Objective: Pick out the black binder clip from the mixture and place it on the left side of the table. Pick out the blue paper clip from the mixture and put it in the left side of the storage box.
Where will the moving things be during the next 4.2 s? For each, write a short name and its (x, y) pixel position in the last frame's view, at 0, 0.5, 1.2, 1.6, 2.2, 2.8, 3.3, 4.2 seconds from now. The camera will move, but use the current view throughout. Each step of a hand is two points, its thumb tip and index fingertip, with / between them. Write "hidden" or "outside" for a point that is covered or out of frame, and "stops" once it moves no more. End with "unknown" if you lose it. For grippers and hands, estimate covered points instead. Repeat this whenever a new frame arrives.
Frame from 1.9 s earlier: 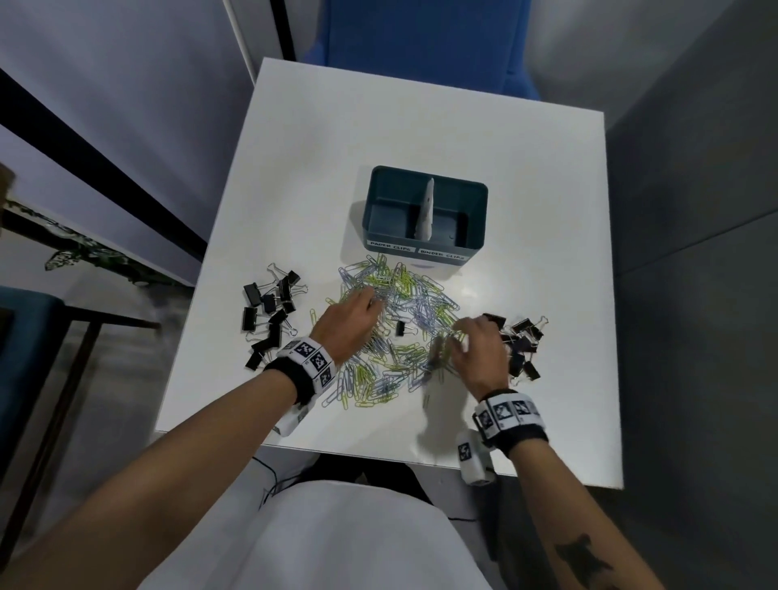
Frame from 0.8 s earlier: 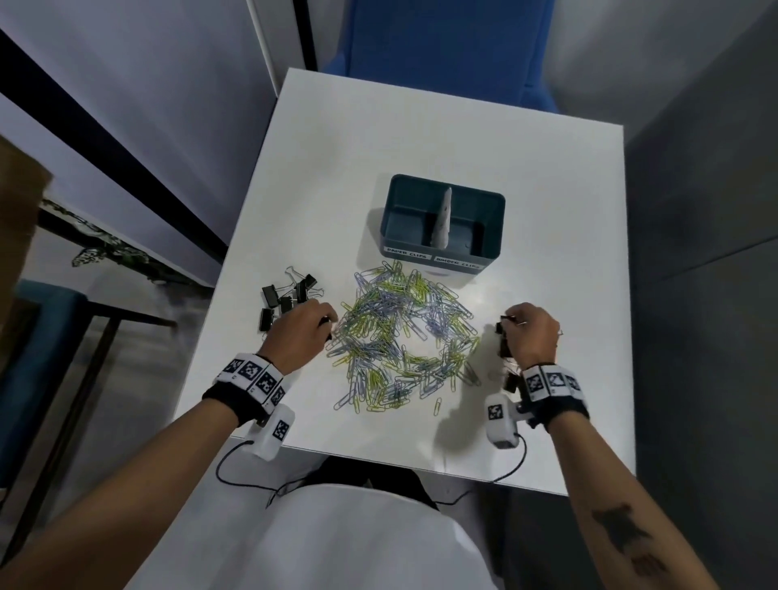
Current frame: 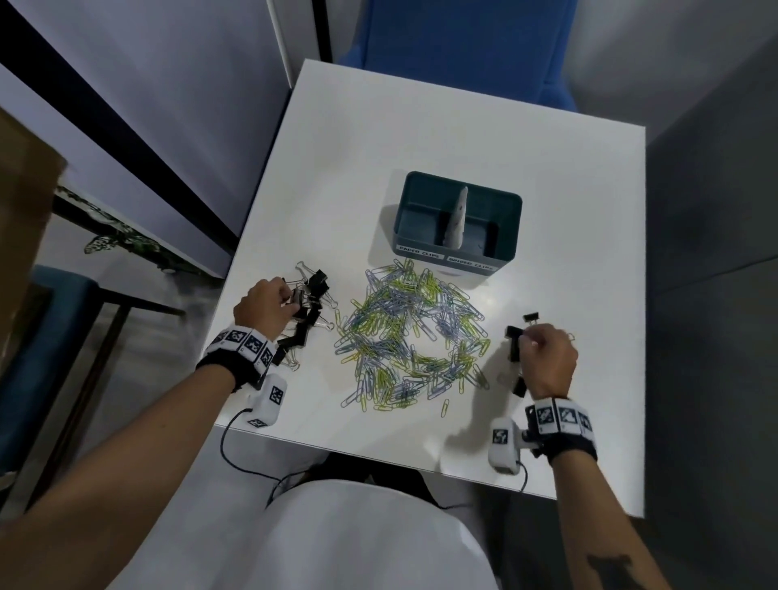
left hand: (296, 308)/(288, 301) (334, 348)/(348, 337) (362, 404)/(348, 376) (371, 379)/(370, 351) (395, 346)/(393, 314) (425, 313)/(419, 288) (405, 334)/(386, 302) (391, 388)/(400, 334)
right hand: (526, 339)/(526, 333) (452, 413)/(468, 383) (429, 408)/(442, 388) (442, 382)/(451, 365) (444, 340)/(466, 319) (428, 319)/(435, 295) (431, 343)/(452, 327) (432, 384)/(444, 350)

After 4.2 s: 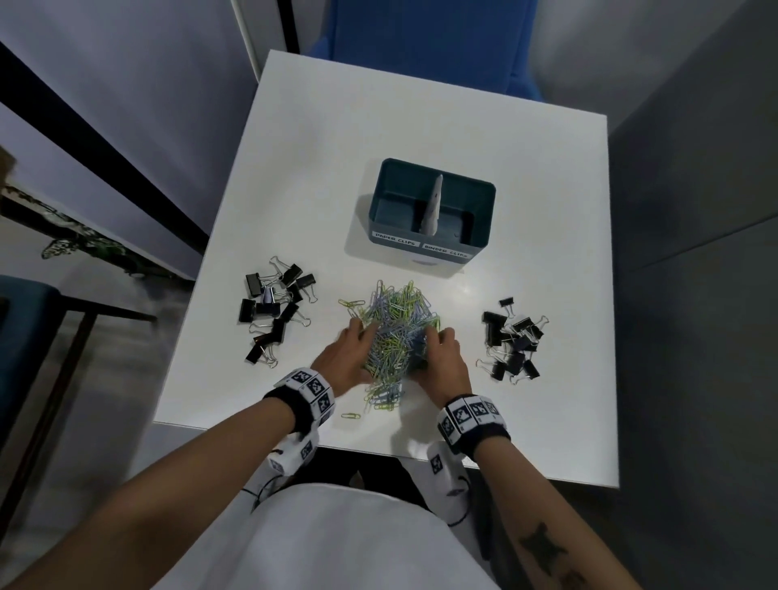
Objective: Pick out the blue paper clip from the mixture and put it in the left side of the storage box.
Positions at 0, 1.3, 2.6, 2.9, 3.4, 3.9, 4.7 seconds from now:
bunch of paper clips: hidden hidden (381, 297) (389, 231) (391, 219) (393, 210) (393, 210)
bunch of paper clips: hidden hidden (434, 320) (436, 309) (419, 207) (393, 210) (393, 210)
left hand: (372, 380)/(379, 325) (375, 364)/(362, 297) (374, 298)/(378, 304) (383, 224)/(389, 223) (389, 192)/(398, 188) (374, 328)/(369, 287) (373, 310)/(377, 311)
right hand: (412, 373)/(423, 339) (383, 410)/(406, 327) (430, 326)/(424, 317) (431, 315)/(431, 304) (422, 203)/(427, 190) (406, 292)/(415, 270) (433, 331)/(420, 331)

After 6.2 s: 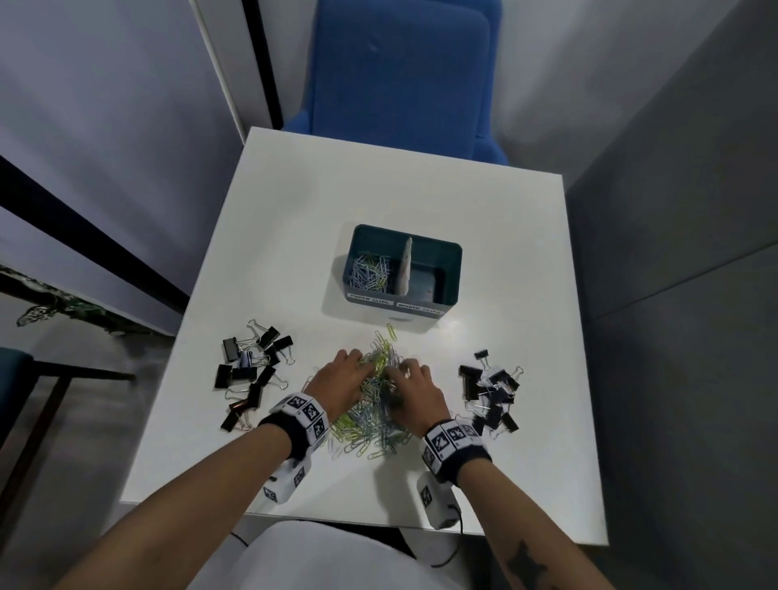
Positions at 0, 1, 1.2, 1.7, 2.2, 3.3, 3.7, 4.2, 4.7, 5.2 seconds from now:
bunch of paper clips: hidden (369, 294) (379, 248) (377, 270) hidden hidden hidden hidden hidden hidden
bunch of paper clips: hidden (411, 371) (411, 346) (395, 263) hidden hidden hidden hidden hidden hidden
bunch of paper clips: hidden hidden hidden hidden hidden hidden (408, 370) (388, 265) hidden hidden
left hand: (358, 396)/(372, 364) (360, 293)/(363, 288) (367, 241)/(369, 235) (348, 328)/(354, 323) (351, 390)/(343, 352) (357, 377)/(359, 377) (363, 315)/(366, 318) (355, 287)/(362, 285) (325, 429)/(315, 388) (349, 425)/(350, 385)
right hand: (391, 404)/(388, 375) (418, 373)/(408, 371) (417, 347)/(408, 343) (398, 267)/(389, 252) (372, 358)/(382, 325) (396, 384)/(388, 377) (410, 375)/(403, 370) (397, 269)/(385, 272) (386, 360)/(395, 343) (384, 423)/(395, 388)

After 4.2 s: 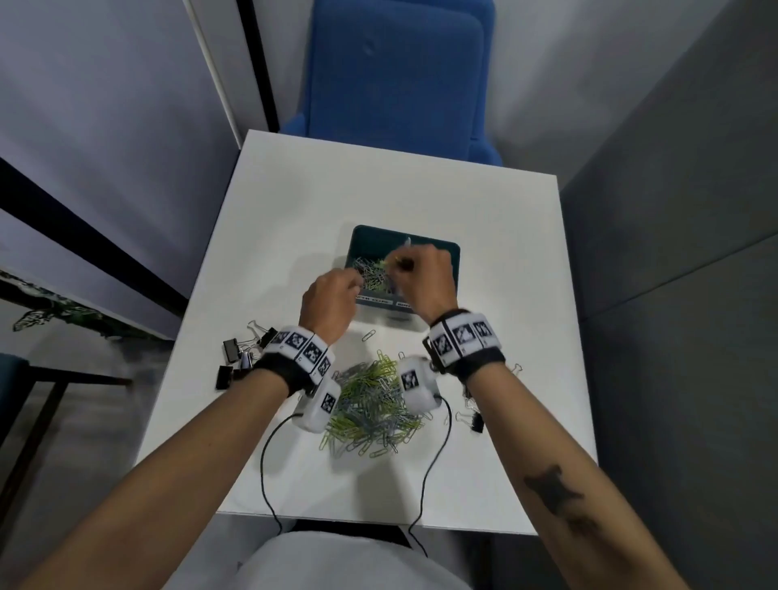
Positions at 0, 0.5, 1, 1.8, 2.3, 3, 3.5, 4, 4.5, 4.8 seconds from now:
bunch of paper clips: hidden hidden hidden hidden (406, 395) (395, 249) hidden hidden hidden hidden
left hand: (355, 287)/(362, 284) (326, 429)/(316, 388) (351, 424)/(351, 384) (354, 400)/(357, 383) (364, 334)/(369, 332) (325, 334)/(334, 331) (353, 411)/(335, 374) (342, 398)/(334, 358) (318, 429)/(333, 377) (350, 415)/(345, 370)
right hand: (397, 268)/(385, 271) (387, 359)/(395, 342) (385, 422)/(395, 387) (386, 403)/(393, 388) (411, 396)/(402, 397) (394, 252)/(393, 247) (365, 357)/(366, 332) (385, 386)/(378, 361) (407, 432)/(408, 394) (402, 416)/(405, 381)

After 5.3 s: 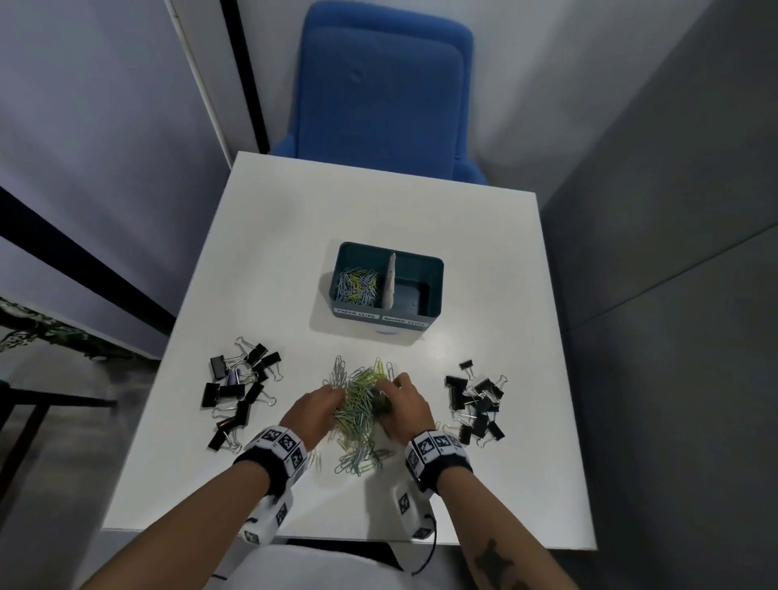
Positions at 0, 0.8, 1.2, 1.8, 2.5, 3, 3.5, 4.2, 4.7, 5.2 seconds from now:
bunch of paper clips: hidden (388, 385) (364, 282) hidden hidden hidden hidden hidden hidden hidden
bunch of paper clips: hidden hidden hidden hidden (339, 387) (366, 271) hidden hidden hidden hidden
bunch of paper clips: hidden hidden hidden hidden (380, 401) (393, 392) (369, 271) hidden hidden hidden
left hand: (328, 425)/(339, 405) (361, 280)/(357, 274) (333, 311)/(332, 314) (348, 427)/(359, 383) (341, 397)/(342, 389) (367, 276)/(368, 268) (331, 330)/(338, 330) (350, 367)/(349, 336) (342, 434)/(344, 392) (345, 444)/(346, 383)
right hand: (381, 419)/(374, 390) (385, 390)/(381, 384) (369, 283)/(364, 281) (378, 421)/(379, 376) (385, 407)/(381, 409) (401, 397)/(396, 398) (369, 280)/(370, 274) (396, 450)/(401, 413) (380, 423)/(381, 386) (361, 449)/(362, 392)

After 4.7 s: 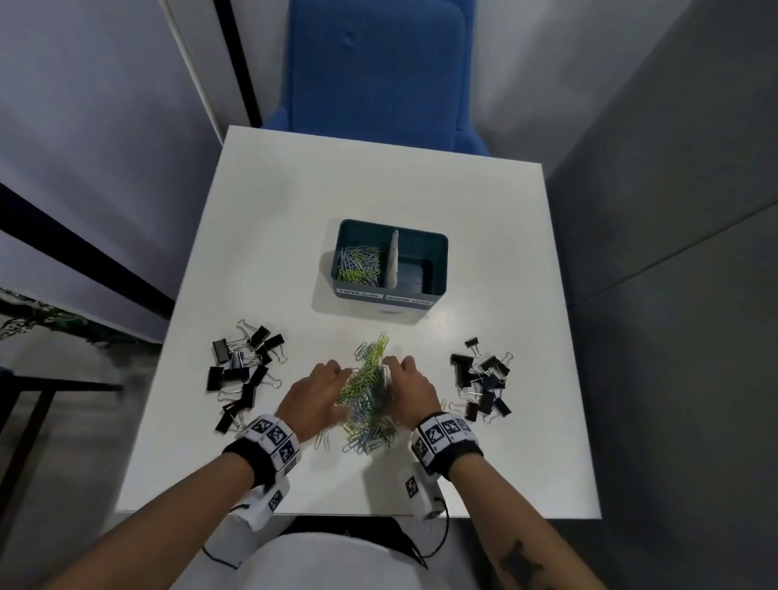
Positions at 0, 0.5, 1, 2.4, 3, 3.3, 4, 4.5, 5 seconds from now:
bunch of paper clips: hidden hidden hidden hidden hidden (351, 384) (375, 253) hidden hidden
bunch of paper clips: hidden hidden hidden hidden hidden (384, 382) (394, 374) (375, 252) hidden
left hand: (349, 414)/(350, 373) (352, 424)/(351, 364) (335, 382)/(336, 380) (338, 364)/(325, 347) (330, 443)/(348, 407) (326, 409)/(338, 401) (368, 261)/(371, 257) (338, 333)/(342, 326) (347, 453)/(338, 386)
right hand: (387, 402)/(386, 365) (369, 428)/(368, 372) (393, 386)/(387, 385) (390, 291)/(384, 302) (379, 417)/(378, 384) (386, 398)/(384, 386) (401, 378)/(393, 374) (378, 259)/(374, 249) (400, 415)/(401, 381)

